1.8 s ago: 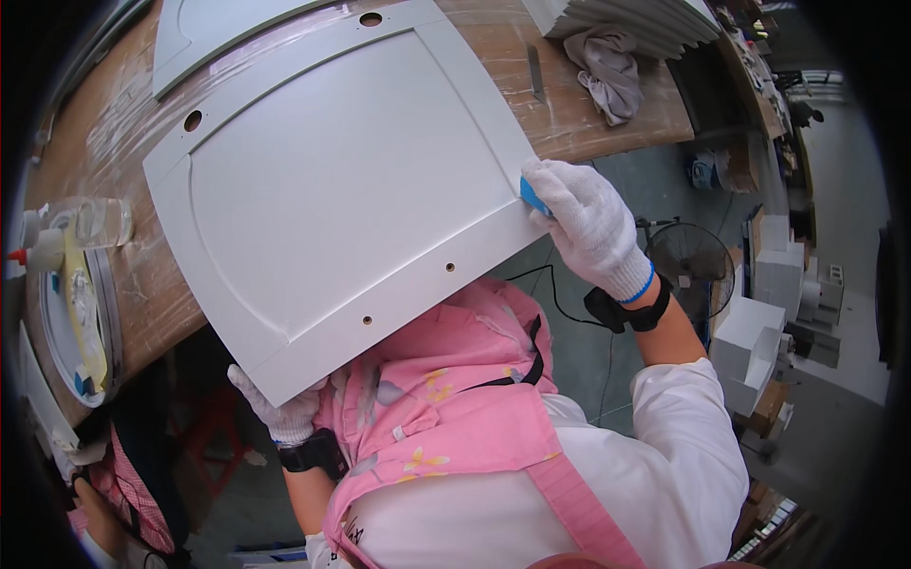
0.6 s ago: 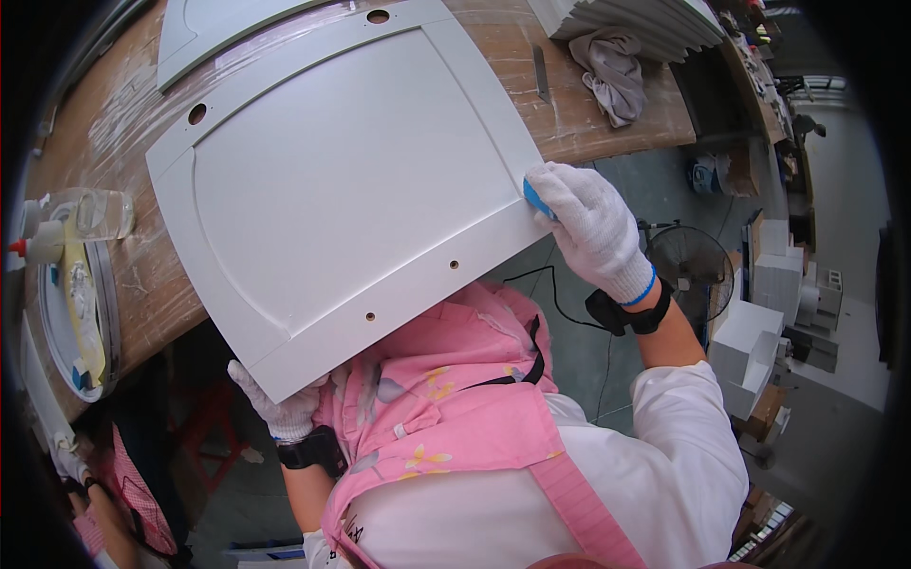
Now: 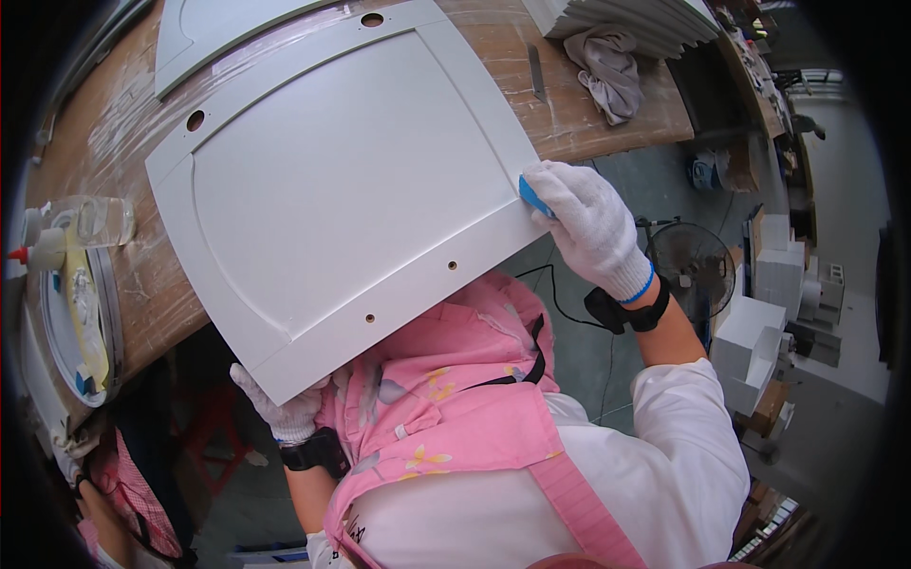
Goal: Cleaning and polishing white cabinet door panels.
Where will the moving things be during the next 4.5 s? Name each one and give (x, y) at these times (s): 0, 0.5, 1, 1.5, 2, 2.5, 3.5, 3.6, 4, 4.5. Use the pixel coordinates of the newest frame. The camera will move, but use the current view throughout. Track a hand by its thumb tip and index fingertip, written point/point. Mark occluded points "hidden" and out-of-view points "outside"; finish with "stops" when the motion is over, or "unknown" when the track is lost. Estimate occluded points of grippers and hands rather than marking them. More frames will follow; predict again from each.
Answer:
white cabinet door panel with hinge holes: (344, 192) (339, 191) (332, 174) (330, 170) (323, 160) (317, 154) (349, 176) (350, 175) (344, 159) (345, 152)
blue sponge block: (534, 196) (532, 197) (542, 189) (558, 177) (105, 325) (83, 320) (91, 318) stops
pale gray wiping cloth: (605, 74) (605, 74) (605, 74) (605, 74) (605, 74) (605, 74) (585, 43) (581, 47) (630, 159) (516, 129)
left hand: (225, 372)/(263, 321) (229, 369)/(257, 321) (285, 349)/(278, 326) (250, 358)/(260, 310) (245, 349)/(298, 301) (251, 345)/(307, 301) (267, 408)/(303, 339) (290, 386)/(319, 326) (310, 311)/(345, 284) (306, 298)/(341, 270)
right hand: (549, 211)/(531, 173) (550, 206)/(531, 172) (529, 212)/(518, 180) (549, 186)/(533, 125) (113, 340)/(102, 303) (122, 333)/(92, 320) (563, 44)/(605, 24) (569, 49)/(601, 27) (643, 111)/(618, 80) (538, 153)/(515, 129)

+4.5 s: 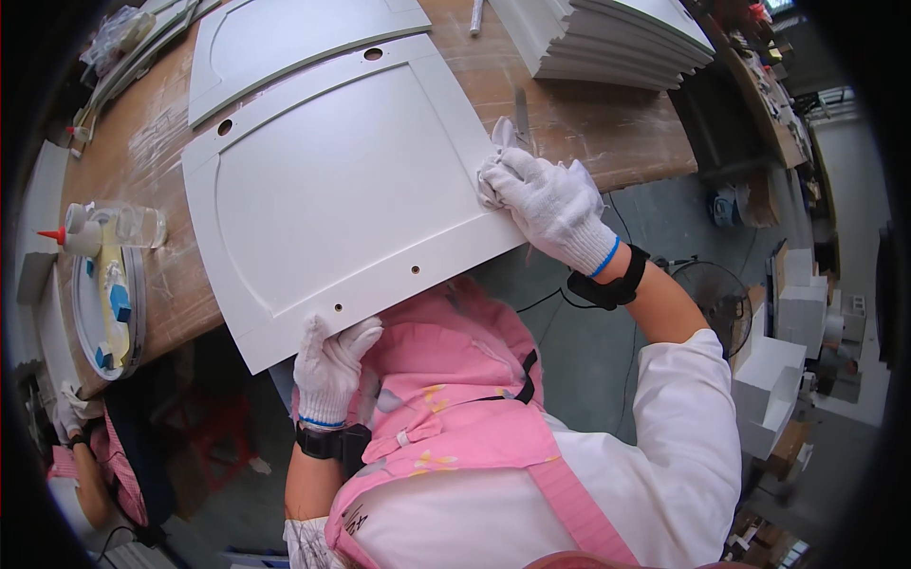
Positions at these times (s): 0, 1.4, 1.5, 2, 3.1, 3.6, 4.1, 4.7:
white cabinet door panel with hinge holes: (346, 191) (328, 182) (328, 182) (328, 182) (322, 184) stops
pale gray wiping cloth: (501, 171) (470, 329) (396, 360) (341, 362) (284, 274) (298, 265) (327, 251) (333, 225)
left hand: (305, 316)/(338, 295) (348, 368)/(360, 329) (352, 396)/(336, 325) (328, 381)/(341, 348) (259, 341)/(279, 321) stops
right hand: (519, 194)/(497, 171) (467, 276)/(437, 261) (363, 344)/(331, 301) (343, 387)/(296, 335) (287, 283)/(263, 271) (300, 296)/(281, 297) (307, 257)/(287, 264) (319, 294)/(294, 296)

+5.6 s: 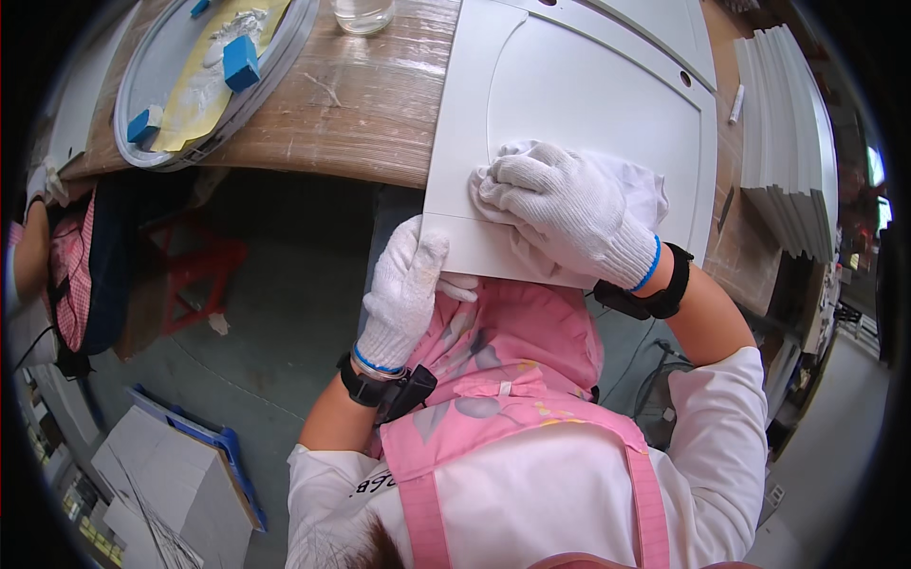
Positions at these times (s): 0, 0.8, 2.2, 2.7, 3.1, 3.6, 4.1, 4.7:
white cabinet door panel with hinge holes: (584, 138) (590, 140) (587, 134) (585, 138) (586, 148) (605, 145) (584, 191) (583, 186)
pale gray wiping cloth: (569, 192) (662, 202) (499, 161) (496, 237) (615, 57) (574, 290) (590, 95) (503, 71)
left hand: (436, 229)/(451, 220) (436, 226)/(459, 218) (437, 231)/(452, 228) (443, 235)/(457, 236) (454, 243)/(472, 247) (428, 241)/(460, 236) (468, 269)/(481, 255) (490, 266)/(496, 240)
right hand: (519, 222)/(489, 193) (658, 184)/(636, 160) (501, 180)/(489, 160) (508, 243)/(501, 230) (620, 26)/(605, 18) (581, 287)/(559, 272) (611, 73)/(601, 65) (499, 79)/(496, 54)

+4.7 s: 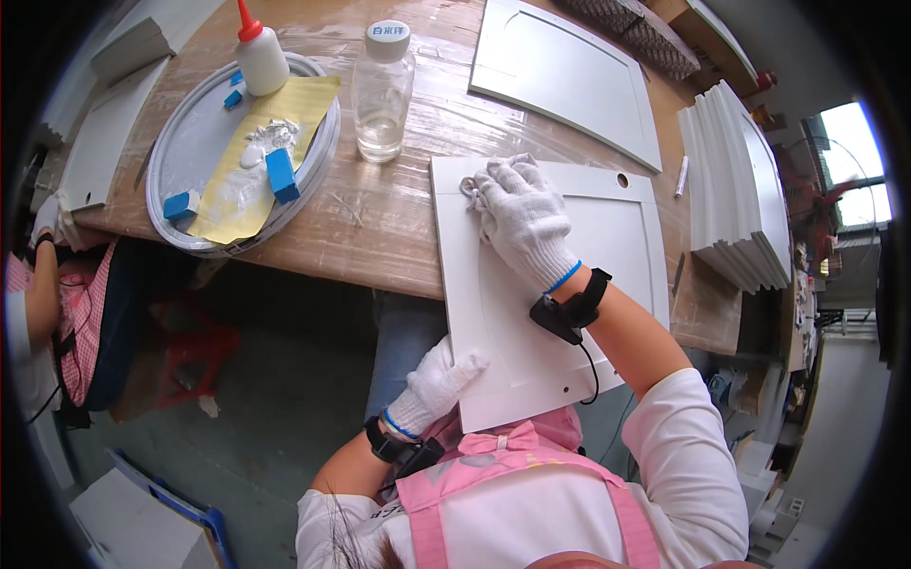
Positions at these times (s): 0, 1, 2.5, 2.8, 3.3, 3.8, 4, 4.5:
pale gray wiping cloth: (487, 193) (544, 261) (456, 177) (643, 205) (533, 349) (704, 277) (702, 289) (716, 308)
left hand: (483, 355)/(484, 334) (474, 348)/(476, 331) (467, 360)/(467, 341) (473, 355)/(472, 335) (445, 333)/(454, 317) (435, 364)/(445, 346) (421, 368)/(452, 360) (447, 382)/(455, 368)
right hand: (484, 201)/(481, 179) (546, 248)/(529, 236) (460, 184)/(466, 171) (653, 199)/(661, 200) (521, 390)/(512, 378) (692, 284)/(707, 268) (707, 285)/(719, 271) (656, 333)/(648, 325)

